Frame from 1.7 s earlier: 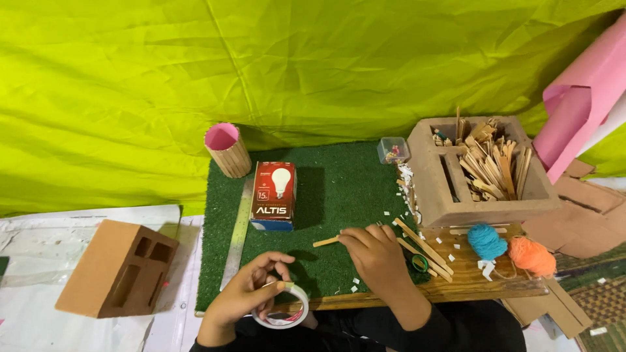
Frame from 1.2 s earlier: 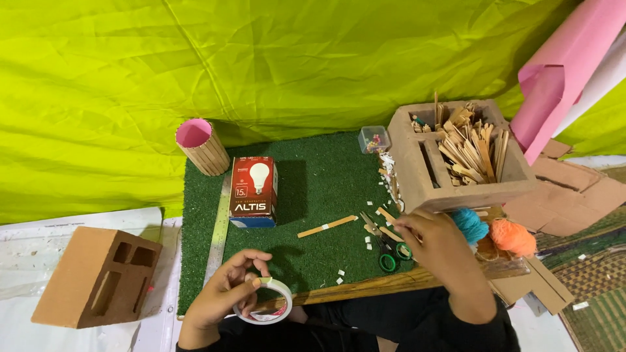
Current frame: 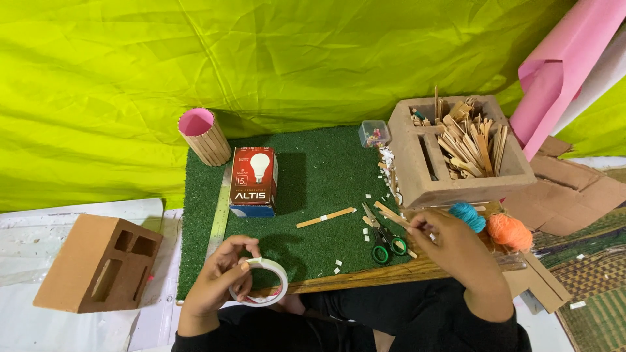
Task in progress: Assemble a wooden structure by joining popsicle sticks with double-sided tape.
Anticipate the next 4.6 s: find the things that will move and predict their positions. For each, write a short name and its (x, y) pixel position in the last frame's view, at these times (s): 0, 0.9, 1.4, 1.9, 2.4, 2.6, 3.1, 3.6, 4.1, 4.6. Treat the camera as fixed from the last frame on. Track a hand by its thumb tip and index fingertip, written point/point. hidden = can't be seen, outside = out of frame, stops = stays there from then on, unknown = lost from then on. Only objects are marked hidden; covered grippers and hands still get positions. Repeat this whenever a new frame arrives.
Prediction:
white double-sided tape roll: (258, 282) (295, 259) (292, 255) (262, 244) (274, 246) (277, 246) (278, 244) (276, 243) (283, 241) (280, 248)
wooden popsicle stick: (401, 222) (302, 259) (295, 252) (318, 250) (305, 248) stops
wooden popsicle stick: (399, 219) (293, 261) (286, 253) (248, 249) (277, 257) (279, 259) (327, 236) (377, 217) (378, 218) (373, 214)
left hand: (249, 263)/(258, 245) (292, 260)/(293, 257) (270, 253)/(272, 251) (219, 251)/(233, 247) (252, 255)/(260, 254) (260, 256)/(268, 254) (266, 249)/(261, 231) (265, 248)/(258, 228) (268, 249)/(274, 232) (265, 244)/(276, 234)
right hand: (411, 232)/(411, 237) (311, 260)/(308, 254) (332, 248)/(331, 246) (331, 252)/(328, 250) (328, 244)/(323, 236) (324, 261)/(317, 246) (371, 239)/(363, 229) (410, 217)/(400, 211) (400, 225)/(397, 216) (376, 248)/(384, 223)

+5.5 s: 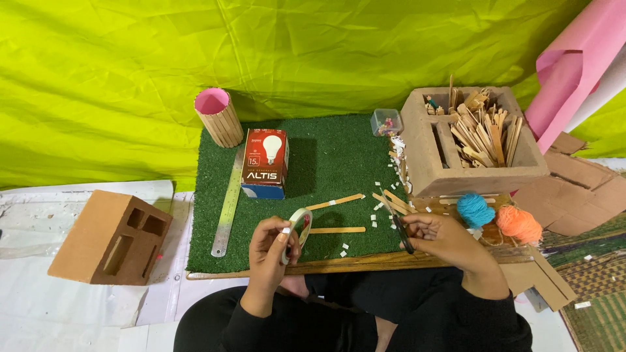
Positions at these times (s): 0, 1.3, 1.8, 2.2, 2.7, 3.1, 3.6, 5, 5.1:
white double-sided tape roll: (296, 236) (314, 238) (314, 239) (313, 239) (314, 242) (304, 275) (291, 288) (277, 289) (277, 289)
green and black scissors: (398, 224) (350, 257) (351, 258) (354, 259) (357, 254) (400, 206) (399, 215) (393, 215) (393, 215)
left hand: (284, 234)/(289, 228) (320, 250)/(329, 237) (325, 253)/(331, 242) (327, 255)/(333, 247) (327, 257)/(336, 246) (312, 261)/(325, 231) (300, 269)/(318, 232) (289, 270)/(300, 223) (291, 274)/(302, 227)
right hand: (408, 244)/(400, 220) (366, 274)/(350, 248) (365, 276)/(351, 253) (370, 272)/(352, 253) (371, 276)/(353, 239) (412, 225)/(414, 204) (413, 225)/(409, 221) (319, 225)/(320, 231) (316, 226)/(318, 230)

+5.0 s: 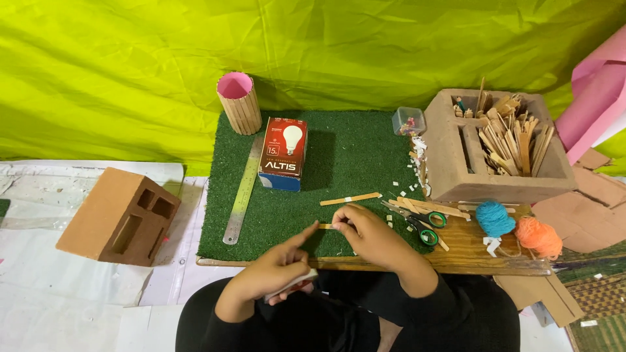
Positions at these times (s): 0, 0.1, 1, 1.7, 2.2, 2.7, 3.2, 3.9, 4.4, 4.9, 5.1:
white double-sided tape roll: (291, 286) (292, 286) (296, 290) (300, 285) (310, 276) (316, 245) (321, 244) (322, 242) (326, 243) stops
green and black scissors: (415, 220) (415, 220) (415, 220) (415, 220) (417, 221) (417, 221) (390, 241) (363, 255) (362, 262) stops
left hand: (306, 268)/(318, 220) (307, 272)/(320, 225) (306, 274)/(322, 224) (305, 273)/(322, 225) (308, 267)/(327, 242) (302, 241)/(315, 238) (318, 253)/(325, 240) (323, 259)/(325, 247) (326, 260)/(329, 249) stops
right hand: (337, 224)/(338, 230) (334, 225)/(336, 229) (333, 222)/(330, 229) (333, 222)/(333, 223) (427, 226)/(426, 217) (427, 238)/(421, 214) (404, 264)/(393, 237) (380, 275)/(368, 243) (377, 279)/(363, 253) (380, 279)/(366, 257) (381, 280)/(366, 258)

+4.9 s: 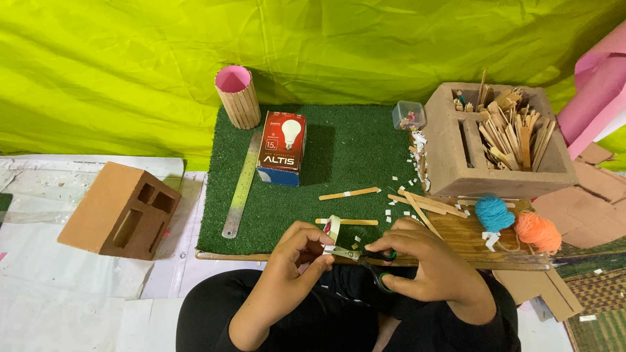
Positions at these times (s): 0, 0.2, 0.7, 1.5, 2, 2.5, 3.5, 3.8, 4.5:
white double-sided tape roll: (331, 239) (331, 238) (332, 239) (331, 245) (331, 246) (331, 254) (335, 262) (340, 266) (340, 268)
left hand: (331, 257)/(334, 245) (330, 257)/(335, 246) (334, 260)/(337, 249) (334, 265)/(338, 251) (331, 262)/(338, 251) (331, 249)/(335, 254) (333, 263)/(342, 248) (338, 264)/(344, 252) (341, 268)/(348, 257)
right hand: (383, 274)/(368, 252) (383, 274)/(369, 253) (387, 268)/(373, 248) (389, 278)/(374, 256) (387, 282)/(373, 248) (388, 291)/(372, 255) stops

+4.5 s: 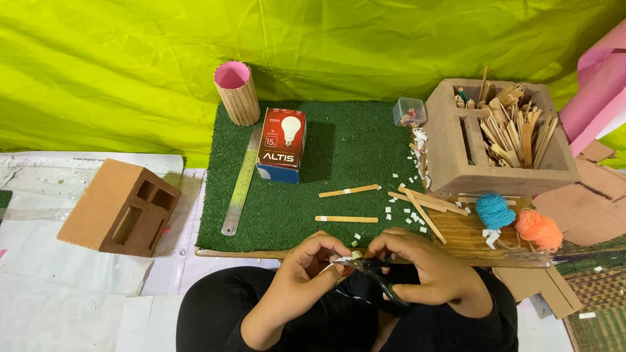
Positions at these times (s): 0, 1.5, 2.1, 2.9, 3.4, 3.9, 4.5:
white double-sided tape roll: (340, 267) (330, 273) (337, 290) (336, 291) stops
green and black scissors: (370, 268) (411, 209) (411, 204) (422, 210) stops
left hand: (341, 267)/(348, 256) (333, 252)/(335, 234) (348, 258)/(352, 229) (351, 265)/(356, 228) (348, 271)/(340, 220) stops
right hand: (391, 287)/(368, 258) (413, 235)/(418, 201) (416, 218)/(413, 208) (358, 232)/(358, 232) (354, 222)/(356, 228) (354, 221)/(351, 224) (350, 225)/(355, 226)

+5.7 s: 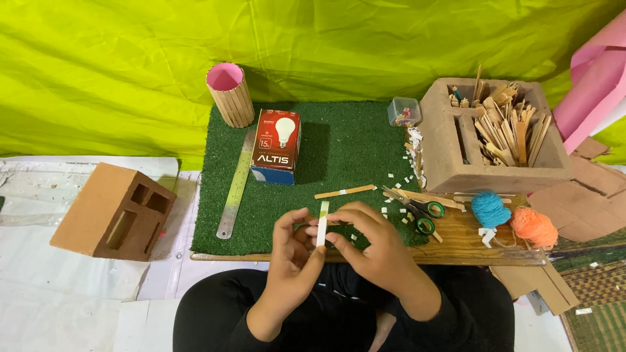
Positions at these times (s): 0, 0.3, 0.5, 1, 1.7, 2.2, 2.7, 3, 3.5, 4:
white double-sided tape roll: (322, 230) (326, 230) (328, 231) (324, 232) (331, 233) (332, 231) stops
green and black scissors: (417, 209) (417, 209) (417, 209) (417, 209) (418, 211) (397, 225) (366, 251) stops
left hand: (323, 247)/(308, 213) (331, 249)/(318, 210) (332, 248)/(331, 221) (325, 246)/(327, 226) (328, 245)/(333, 229) (328, 244)/(334, 229) (333, 249)/(341, 235) (334, 250)/(342, 239) (338, 252)/(346, 241) (333, 250)/(337, 247)
right hand: (329, 235)/(327, 221) (332, 237)/(329, 226) (334, 237)/(331, 230) (392, 216)/(387, 206) (427, 226)/(425, 208) (396, 263)/(397, 213) (374, 277)/(366, 244) (375, 275)/(368, 245) (389, 261)/(373, 242) (386, 271)/(367, 233)

